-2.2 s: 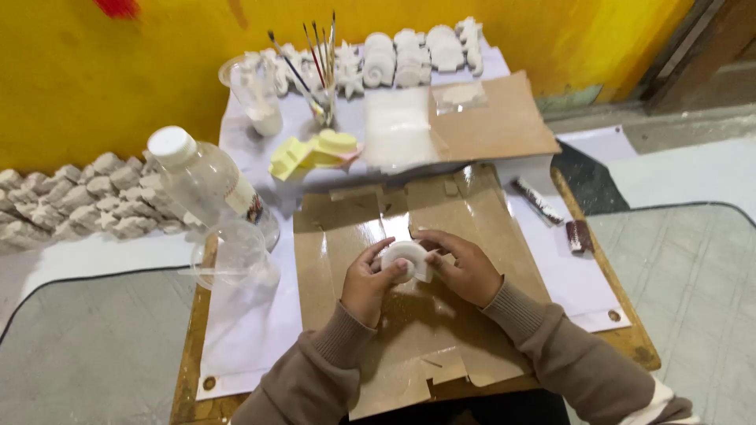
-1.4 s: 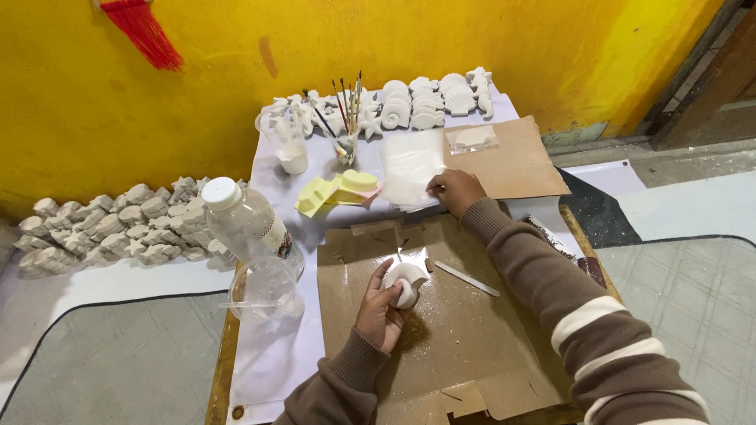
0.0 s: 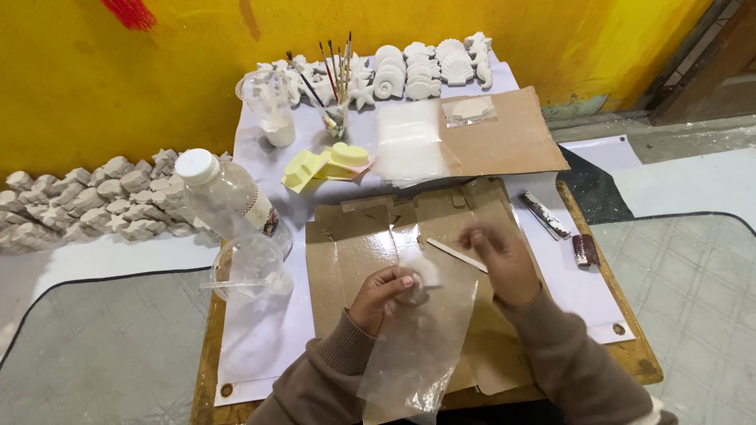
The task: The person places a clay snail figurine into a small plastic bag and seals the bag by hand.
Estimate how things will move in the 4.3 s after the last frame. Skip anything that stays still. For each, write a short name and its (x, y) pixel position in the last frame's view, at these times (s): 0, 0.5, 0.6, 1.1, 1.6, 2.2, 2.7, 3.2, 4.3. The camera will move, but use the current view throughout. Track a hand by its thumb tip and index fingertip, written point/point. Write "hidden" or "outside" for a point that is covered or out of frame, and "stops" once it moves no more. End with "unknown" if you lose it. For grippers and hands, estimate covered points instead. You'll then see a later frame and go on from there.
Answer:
white clay snail shell figurine: (417, 280) (442, 289) (443, 264) (474, 214) (473, 249) (453, 259) (472, 250) (444, 260) (448, 259)
small clear plastic bag: (419, 336) (432, 333) (425, 319) (424, 349) (418, 323) (412, 321) (410, 332) (412, 327) (416, 326)
left hand: (413, 278)/(414, 279) (428, 287)/(426, 285) (406, 264)/(407, 263) (395, 321)/(408, 312) (408, 276)/(396, 277) (416, 283)/(406, 259) (410, 286)/(414, 263) (408, 276)/(402, 256) (405, 272)/(404, 264)
right hand: (475, 240)/(463, 234) (438, 269)/(431, 253) (451, 250)/(443, 238) (487, 218)/(469, 208) (479, 240)/(459, 236) (461, 259)/(453, 242) (484, 246)/(480, 231) (454, 257)/(450, 243) (458, 256)/(454, 241)

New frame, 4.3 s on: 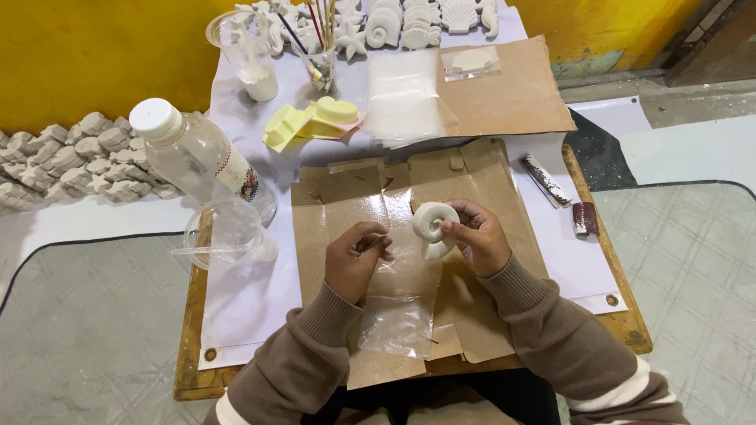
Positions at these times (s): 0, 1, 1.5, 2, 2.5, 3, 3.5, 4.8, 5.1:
white clay snail shell figurine: (436, 226) (435, 227) (441, 221) (435, 224) (426, 239) (432, 226) (428, 241) stops
left hand: (389, 238)/(388, 230) (396, 243)/(395, 233) (394, 245)/(397, 246) (402, 252)/(404, 255) (396, 247)/(387, 229) (397, 245)/(393, 229) (393, 240)/(388, 231) (401, 248)/(405, 237) (400, 246)/(403, 238)
right hand: (447, 223)/(443, 206) (446, 223)/(442, 208) (453, 219)/(450, 203) (443, 229)/(450, 205) (428, 244)/(431, 220) (435, 231)/(439, 209) (429, 247)/(431, 222) (428, 242)/(431, 209) (427, 242)/(429, 214)

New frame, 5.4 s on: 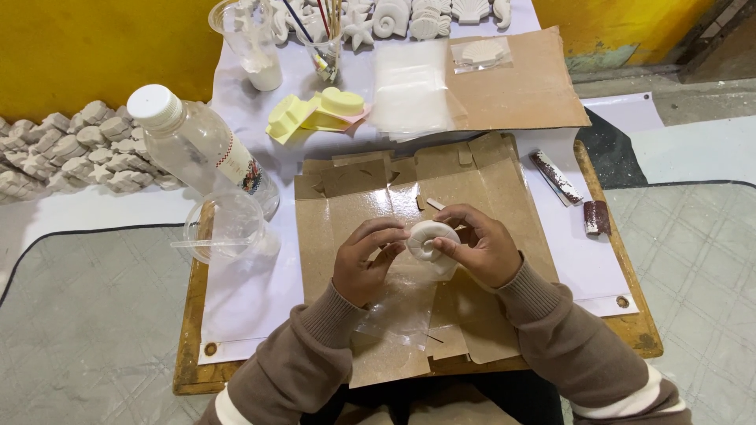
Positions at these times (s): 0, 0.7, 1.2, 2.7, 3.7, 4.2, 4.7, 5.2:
white clay snail shell figurine: (432, 242) (432, 241) (427, 247) (411, 244) (420, 247) (415, 243) (426, 261) (417, 239)
small clear plastic bag: (399, 292) (401, 292) (403, 298) (407, 293) (413, 294) (411, 302) (425, 306) (426, 294)
left hand: (404, 242)/(410, 233) (416, 255)/(421, 242) (413, 251)/(411, 251) (404, 235)/(400, 218) (390, 230)/(397, 238) (409, 242)/(402, 216) (422, 255)/(423, 236) (392, 228)/(393, 222)
right hand: (434, 241)/(436, 215) (432, 239)/(434, 216) (425, 247)/(425, 225) (435, 228)/(436, 227) (423, 241)/(418, 221) (435, 219)/(419, 216) (439, 219)/(439, 223) (423, 232)/(420, 215)

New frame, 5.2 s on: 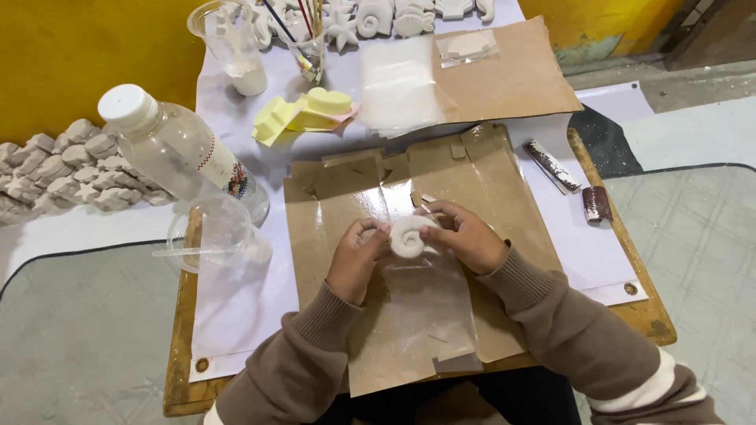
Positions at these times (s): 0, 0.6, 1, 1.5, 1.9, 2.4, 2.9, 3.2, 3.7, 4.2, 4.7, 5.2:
white clay snail shell figurine: (412, 236) (415, 266) (420, 254) (409, 235) (403, 239) (413, 256) (406, 242) (400, 251) (404, 257) (402, 264) (405, 279) (404, 239)
small clear plastic bag: (425, 293) (416, 305) (416, 299) (411, 269) (404, 270) (414, 287) (414, 269) (409, 273) (416, 276) (413, 273) (412, 290) (408, 241)
left hand: (385, 225)/(386, 221) (391, 234)/(388, 230) (424, 269)/(410, 229) (416, 263)/(383, 200) (403, 243)/(387, 203) (413, 262)/(411, 228) (390, 230)/(383, 211) (381, 230)/(395, 220) (380, 227)/(396, 223) (378, 225)/(394, 221) (379, 221)/(397, 228) (393, 232)/(380, 206)
right hand: (418, 228)/(414, 211) (418, 230)/(420, 234) (433, 210)/(432, 213) (422, 220)/(432, 181) (424, 219)/(419, 224) (430, 214)/(432, 215) (414, 231)/(414, 217) (422, 233)/(426, 239) (414, 236)/(412, 223) (408, 255)/(403, 236) (406, 273)/(406, 258) (428, 215)/(418, 201)

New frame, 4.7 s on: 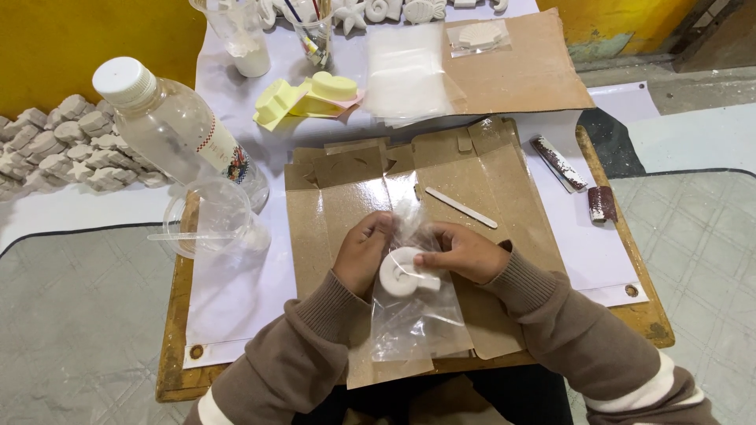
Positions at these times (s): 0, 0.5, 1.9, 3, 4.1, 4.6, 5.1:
white clay snail shell figurine: (406, 272) (407, 231) (415, 250) (413, 242) (412, 256) (409, 244) (398, 233)
small clear plastic bag: (413, 283) (411, 234) (420, 254) (416, 220) (426, 235) (414, 201) (389, 185)
left hand: (382, 212)/(400, 219) (396, 223)/(384, 196) (389, 222)/(404, 220) (394, 219)/(403, 220) (412, 234)/(411, 224) (408, 234)/(394, 210) (381, 214)/(372, 186)
right hand: (408, 265)/(408, 251) (433, 208)/(422, 193) (416, 236)/(420, 233) (421, 229)/(424, 223) (419, 224)/(417, 220) (431, 213)/(424, 198) (414, 242)/(412, 231)

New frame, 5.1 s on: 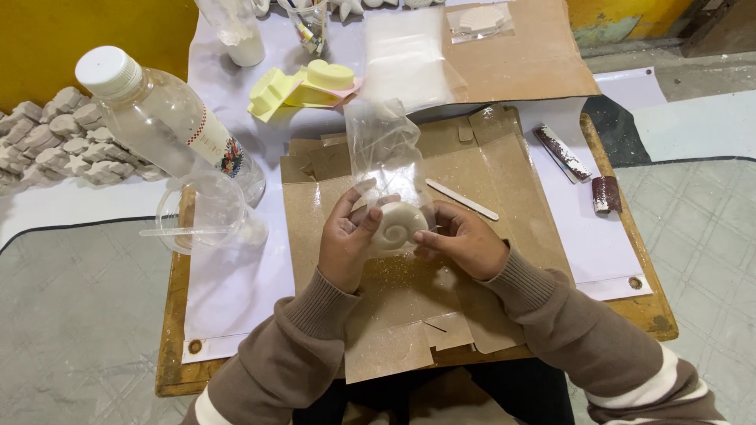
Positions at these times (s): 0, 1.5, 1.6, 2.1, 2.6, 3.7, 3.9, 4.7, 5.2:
white clay snail shell figurine: (397, 227) (421, 279) (423, 287) (423, 286) (426, 284) (410, 228) (412, 224) (422, 217) (424, 219)
small clear plastic bag: (387, 177) (471, 235) (472, 251) (478, 243) (473, 244) (434, 165) (434, 173) (443, 166) (443, 167)
left hand: (379, 207)/(370, 178) (422, 280)/(431, 224) (426, 287)/(439, 233) (427, 293)/(434, 231) (428, 293)/(434, 245) (386, 216)/(394, 201) (379, 209)/(392, 199) (384, 216)/(391, 204) (382, 222)/(391, 202)
right hand: (413, 235)/(412, 224) (589, 182)/(493, 196) (576, 193)/(494, 213) (569, 211)/(491, 195) (503, 204)/(497, 197) (435, 213)/(429, 205) (438, 209)/(434, 202) (449, 198)/(447, 194) (449, 199)/(448, 194)

